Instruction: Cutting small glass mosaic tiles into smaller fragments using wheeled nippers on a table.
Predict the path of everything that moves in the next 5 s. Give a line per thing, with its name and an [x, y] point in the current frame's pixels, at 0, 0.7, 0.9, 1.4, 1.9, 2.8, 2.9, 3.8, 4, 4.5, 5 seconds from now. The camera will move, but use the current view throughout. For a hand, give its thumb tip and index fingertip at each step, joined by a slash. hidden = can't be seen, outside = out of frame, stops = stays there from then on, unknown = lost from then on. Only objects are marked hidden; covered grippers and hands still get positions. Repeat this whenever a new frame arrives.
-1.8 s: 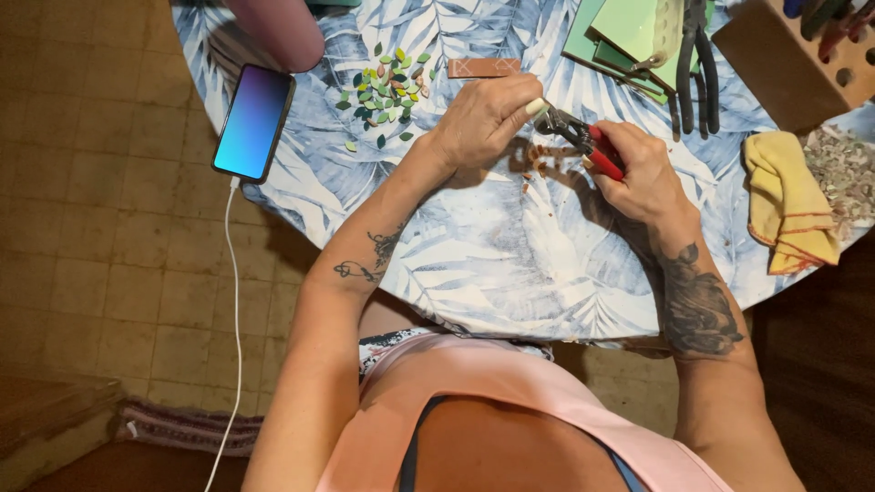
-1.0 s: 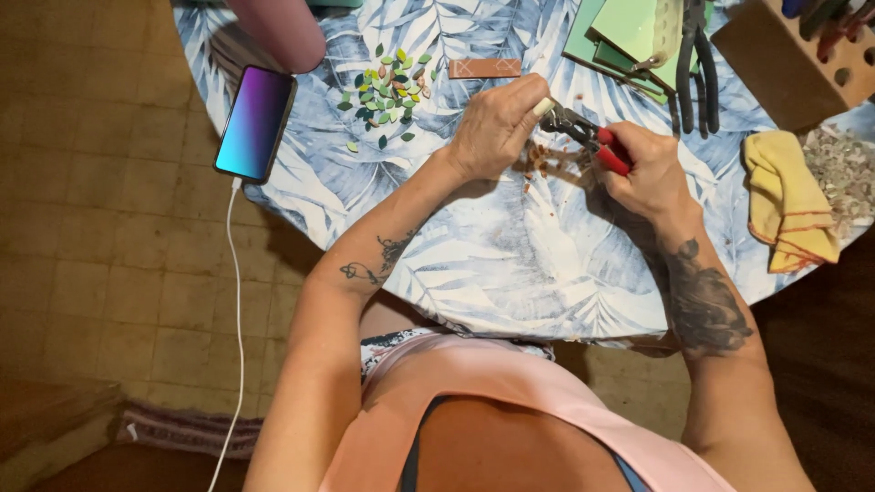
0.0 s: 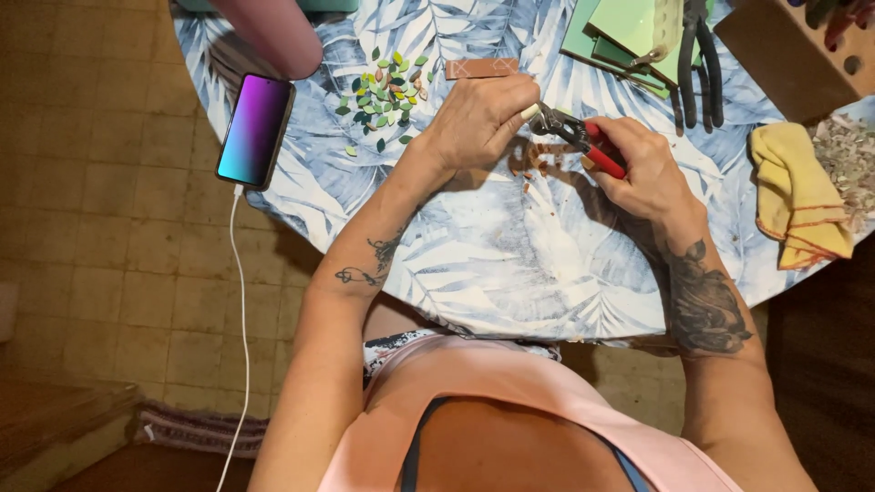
left hand: [531, 108]/[513, 117] [537, 97]/[530, 109] [533, 101]/[526, 110] [528, 107]/[522, 115] [533, 97]/[524, 109] [532, 97]/[531, 105] [534, 96]/[535, 104] [532, 99]/[527, 112] stops

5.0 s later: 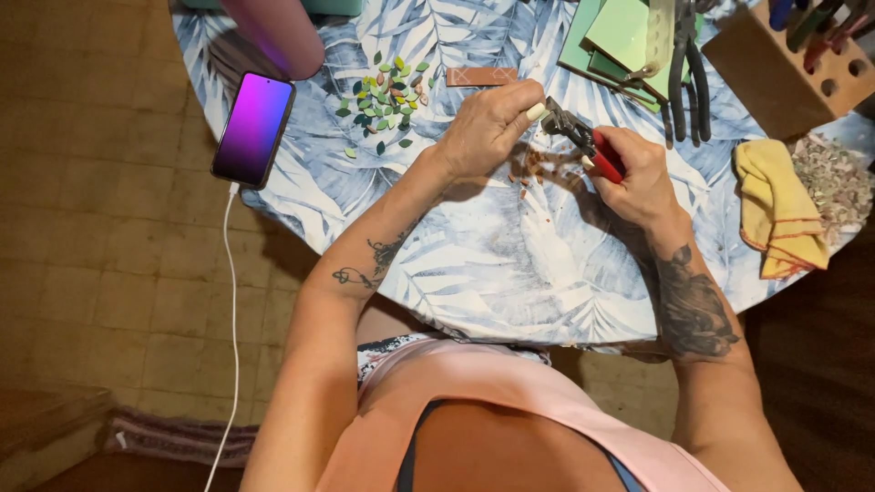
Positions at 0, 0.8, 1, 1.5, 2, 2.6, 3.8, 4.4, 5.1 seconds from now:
red-handled wheeled nippers: [582, 137] [581, 136] [582, 136] [584, 136] [583, 138] [582, 141] [604, 118] stops
left hand: [537, 106]/[528, 122] [536, 104]/[533, 112] [535, 105]/[535, 112] [540, 105]/[533, 116] [528, 112]/[527, 123] [536, 113]/[530, 124] [541, 99]/[543, 110] [391, 67]/[396, 67] [388, 49]/[392, 48]
right hand: [591, 166]/[593, 140] [582, 166]/[590, 134] [584, 166]/[591, 135] [599, 167]/[596, 151] [593, 168]/[592, 131] [595, 173]/[593, 132] [601, 152]/[613, 116] stops

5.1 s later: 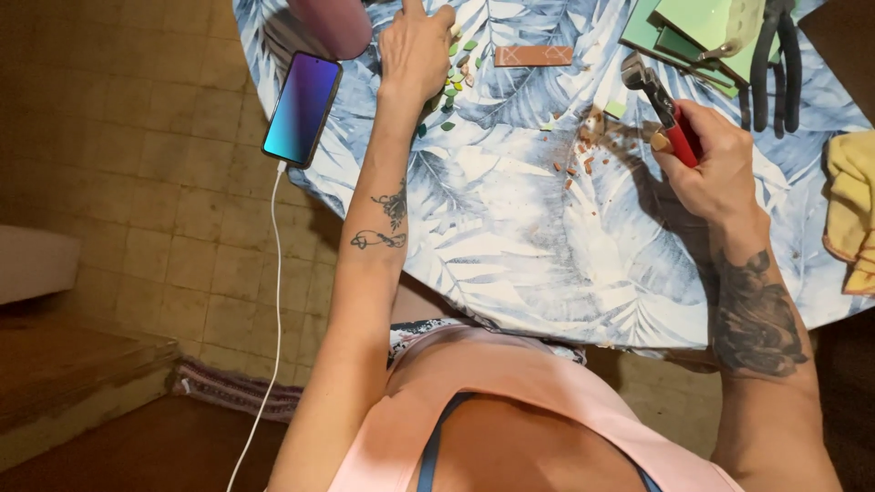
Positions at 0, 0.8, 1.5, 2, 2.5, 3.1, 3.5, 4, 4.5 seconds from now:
red-handled wheeled nippers: [662, 104] [675, 101] [689, 103] [663, 113] [657, 113] [646, 121] [642, 123] stops
light green square tile piece: [615, 109] [622, 109] [610, 91] [601, 79] [604, 83] [600, 77] [603, 85] [600, 90] [598, 93]
left hand: [437, 29]/[441, 27] [606, 127]/[621, 103] [602, 92]/[616, 83] [589, 88]/[605, 64] [589, 86]/[604, 63] [593, 80]/[600, 51] [606, 89]/[612, 68] [597, 81]/[593, 80] [588, 92]/[584, 107]
right hand: [658, 146]/[670, 105] [667, 147]/[683, 100] [664, 135]/[670, 110] [665, 146]/[679, 108] [665, 151]/[677, 112] [654, 160]/[664, 118] [650, 163]/[663, 116] [652, 165]/[661, 120] [651, 171]/[662, 123]

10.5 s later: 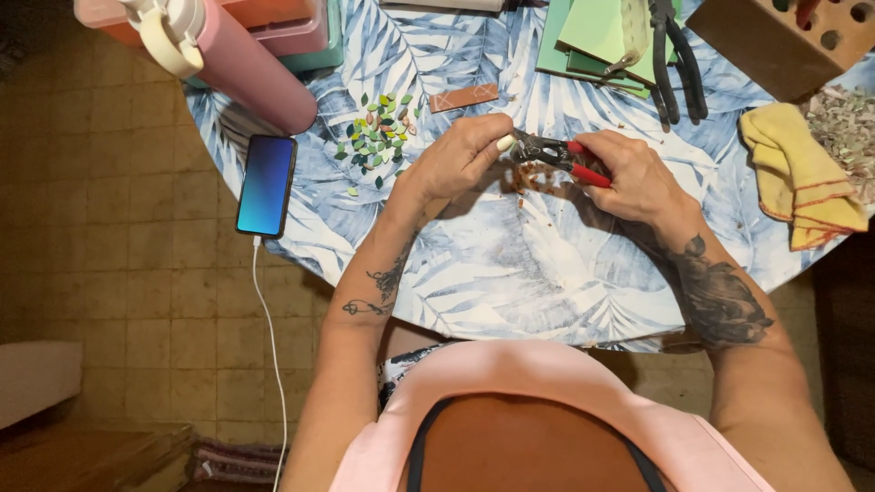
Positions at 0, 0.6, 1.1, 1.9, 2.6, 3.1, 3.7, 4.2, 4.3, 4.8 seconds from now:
red-handled wheeled nippers: [561, 154] [568, 137] [577, 124] [565, 132] [567, 137] stops
light green square tile piece: [513, 142] [514, 122] [511, 107] [487, 108] [491, 100] [508, 114] [513, 111] [516, 113] stops
left hand: [503, 140]/[512, 147] [506, 121]/[510, 137] [507, 119]/[503, 85] [495, 105]/[482, 108] [494, 106]/[494, 93] [504, 109]/[504, 98] [510, 106]/[511, 95] [514, 106]/[515, 99] stops
right hand: [582, 187]/[574, 144] [581, 166]/[581, 132] [583, 153]/[589, 125] [577, 162]/[575, 125] [577, 168]/[578, 128] stops

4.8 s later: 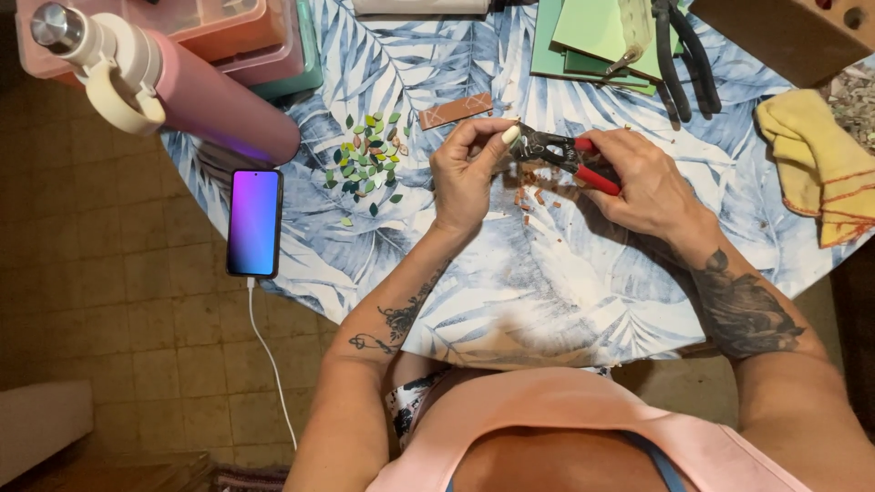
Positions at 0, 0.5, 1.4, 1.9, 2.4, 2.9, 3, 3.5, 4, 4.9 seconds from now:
light green square tile piece: [515, 138] [517, 143] [517, 150] [510, 147] [509, 147] [511, 157] [511, 158] [515, 151] stops
left hand: [513, 131]/[511, 124] [511, 146]/[512, 148] [511, 151]/[514, 162] [502, 146]/[508, 156] [502, 144]/[505, 159] [509, 156]/[503, 167] [509, 158]/[503, 166] [505, 151]/[509, 161] stops

